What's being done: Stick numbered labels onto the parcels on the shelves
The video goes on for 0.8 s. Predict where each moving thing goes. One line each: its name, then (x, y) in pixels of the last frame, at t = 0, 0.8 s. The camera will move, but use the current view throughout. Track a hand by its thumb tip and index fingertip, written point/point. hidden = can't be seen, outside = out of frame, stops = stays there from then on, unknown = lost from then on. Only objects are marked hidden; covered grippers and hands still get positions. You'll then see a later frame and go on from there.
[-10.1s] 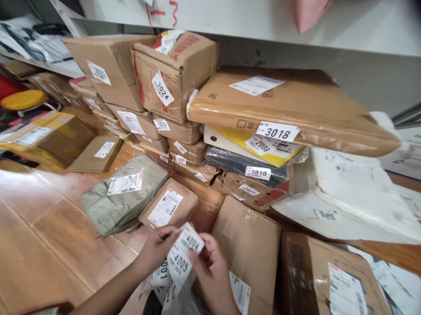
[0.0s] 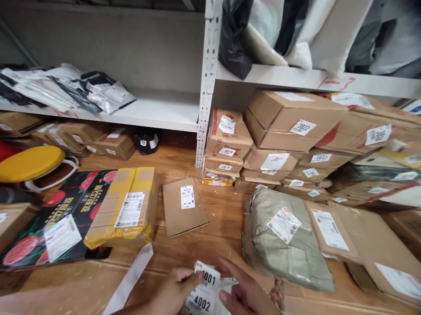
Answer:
strip of numbered labels: (203, 293) (166, 273)
label 4001: (207, 277) (170, 245)
label 4002: (201, 304) (167, 265)
left hand: (204, 270)/(206, 291) (167, 244)/(175, 254)

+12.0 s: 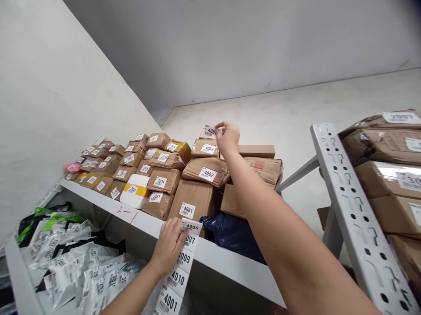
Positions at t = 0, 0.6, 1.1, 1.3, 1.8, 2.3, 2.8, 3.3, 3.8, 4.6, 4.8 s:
strip of numbered labels: (178, 276) (182, 254) (179, 261) (173, 275) outside hidden hidden hidden outside outside outside
label 4006: (190, 227) (189, 228) (188, 227) (187, 223) (196, 304) outside (241, 235) (249, 242) stops
label 4007: (187, 241) (187, 241) (186, 241) (184, 238) outside outside outside outside (207, 270) (246, 200) (246, 200)
label 4009: (184, 258) (182, 256) (181, 255) (180, 254) outside hidden hidden outside outside outside (248, 299)
left hand: (185, 230)/(187, 225) (181, 231)/(183, 234) (180, 231)/(183, 233) (181, 227)/(183, 229) outside/(198, 309) outside unknown
right hand: (218, 130)/(215, 128) (214, 133)/(208, 127) (213, 122)/(212, 118) (183, 181)/(187, 185) (202, 303)/(199, 301) outside (249, 239)/(243, 229) outside (236, 271)/(232, 286) (237, 268)/(231, 262) (247, 299)/(241, 290)

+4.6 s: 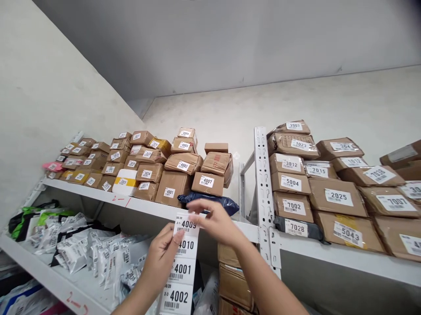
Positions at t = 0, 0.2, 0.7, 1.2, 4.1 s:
strip of numbered labels: (182, 262) (185, 260) (176, 262) (177, 275) (173, 296)
label 4009: (187, 224) (193, 220) (184, 218) (212, 159) (217, 162)
left hand: (185, 230)/(188, 242) (188, 223)/(188, 229) (183, 222)/(178, 226) (182, 246)/(165, 265) (172, 257)/(170, 263)
right hand: (191, 211)/(189, 210) (194, 221)/(192, 220) (187, 217)/(190, 215) (217, 157)/(214, 157) (217, 181)/(214, 181)

